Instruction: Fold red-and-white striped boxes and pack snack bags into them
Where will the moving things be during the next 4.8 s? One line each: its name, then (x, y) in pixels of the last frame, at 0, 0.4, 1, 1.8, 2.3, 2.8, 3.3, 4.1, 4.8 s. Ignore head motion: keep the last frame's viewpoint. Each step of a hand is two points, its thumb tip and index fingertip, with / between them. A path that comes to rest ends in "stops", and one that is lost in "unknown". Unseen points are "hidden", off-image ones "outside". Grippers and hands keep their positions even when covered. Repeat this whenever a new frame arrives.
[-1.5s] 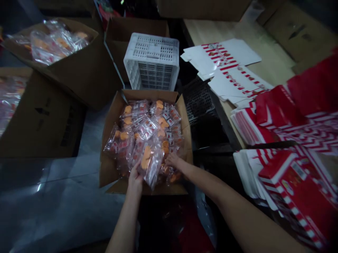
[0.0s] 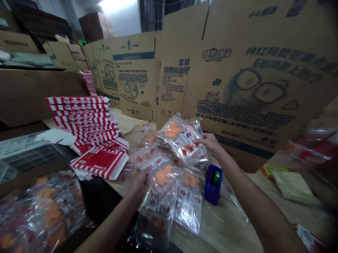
clear snack bag: (153, 218) (153, 218) (153, 218) (134, 238) (145, 243) (157, 249) outside (184, 250) (175, 212)
red-and-white striped box: (100, 161) (100, 161) (100, 161) (100, 161) (100, 161) (104, 155) (120, 205) (128, 209) (128, 214)
left hand: (150, 167)/(145, 161) (170, 157)/(168, 159) (155, 162)/(153, 158) (126, 216)/(125, 228) (119, 207)/(121, 201) (99, 169)/(115, 149) (108, 226)/(133, 189) (125, 228)/(138, 194) (129, 233)/(140, 198)
right hand: (192, 142)/(196, 142) (190, 150)/(188, 147) (179, 176)/(177, 168) (159, 251)/(160, 250) unknown

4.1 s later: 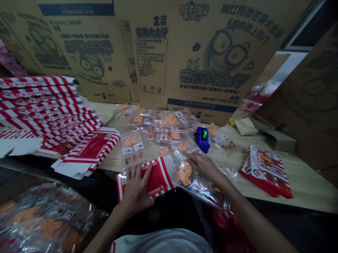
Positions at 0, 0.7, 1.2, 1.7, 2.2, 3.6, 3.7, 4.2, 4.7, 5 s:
clear snack bag: (200, 184) (184, 168) hidden hidden hidden hidden hidden hidden hidden hidden
red-and-white striped box: (147, 181) (148, 184) (149, 185) (170, 204) (174, 210) (178, 204) (177, 204) (176, 199) stops
left hand: (149, 194)/(151, 166) (153, 196)/(153, 169) (159, 195)/(153, 168) (164, 192)/(152, 171) (165, 187)/(155, 166) unknown
right hand: (189, 159)/(182, 152) (197, 154)/(194, 149) (171, 178)/(171, 175) (182, 180)/(187, 172) (186, 182)/(185, 166) (191, 169)/(186, 174) (186, 172)/(184, 173) (182, 168)/(188, 170) (184, 172)/(183, 171) (187, 173)/(185, 173)

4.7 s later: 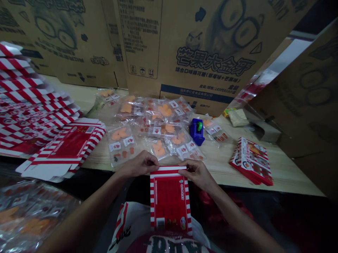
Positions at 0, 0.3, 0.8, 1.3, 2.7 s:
red-and-white striped box: (170, 201) (171, 202) (171, 201) (170, 189) (175, 200)
left hand: (159, 169)/(158, 174) (162, 172)/(165, 175) (171, 170)/(168, 171) (171, 166)/(168, 169) (180, 168)/(177, 170)
right hand: (179, 172)/(178, 170) (182, 171)/(180, 170) (186, 167)/(185, 167) (198, 136)/(204, 135) (205, 143)/(204, 146)

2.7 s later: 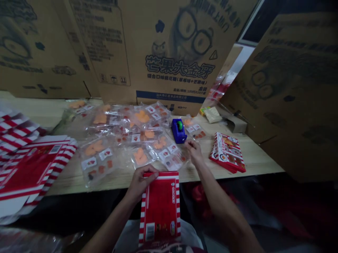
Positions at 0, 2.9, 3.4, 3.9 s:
red-and-white striped box: (160, 208) hidden (229, 147) (229, 147)
red-and-white striped box: (32, 172) (32, 172) (76, 165) (105, 160)

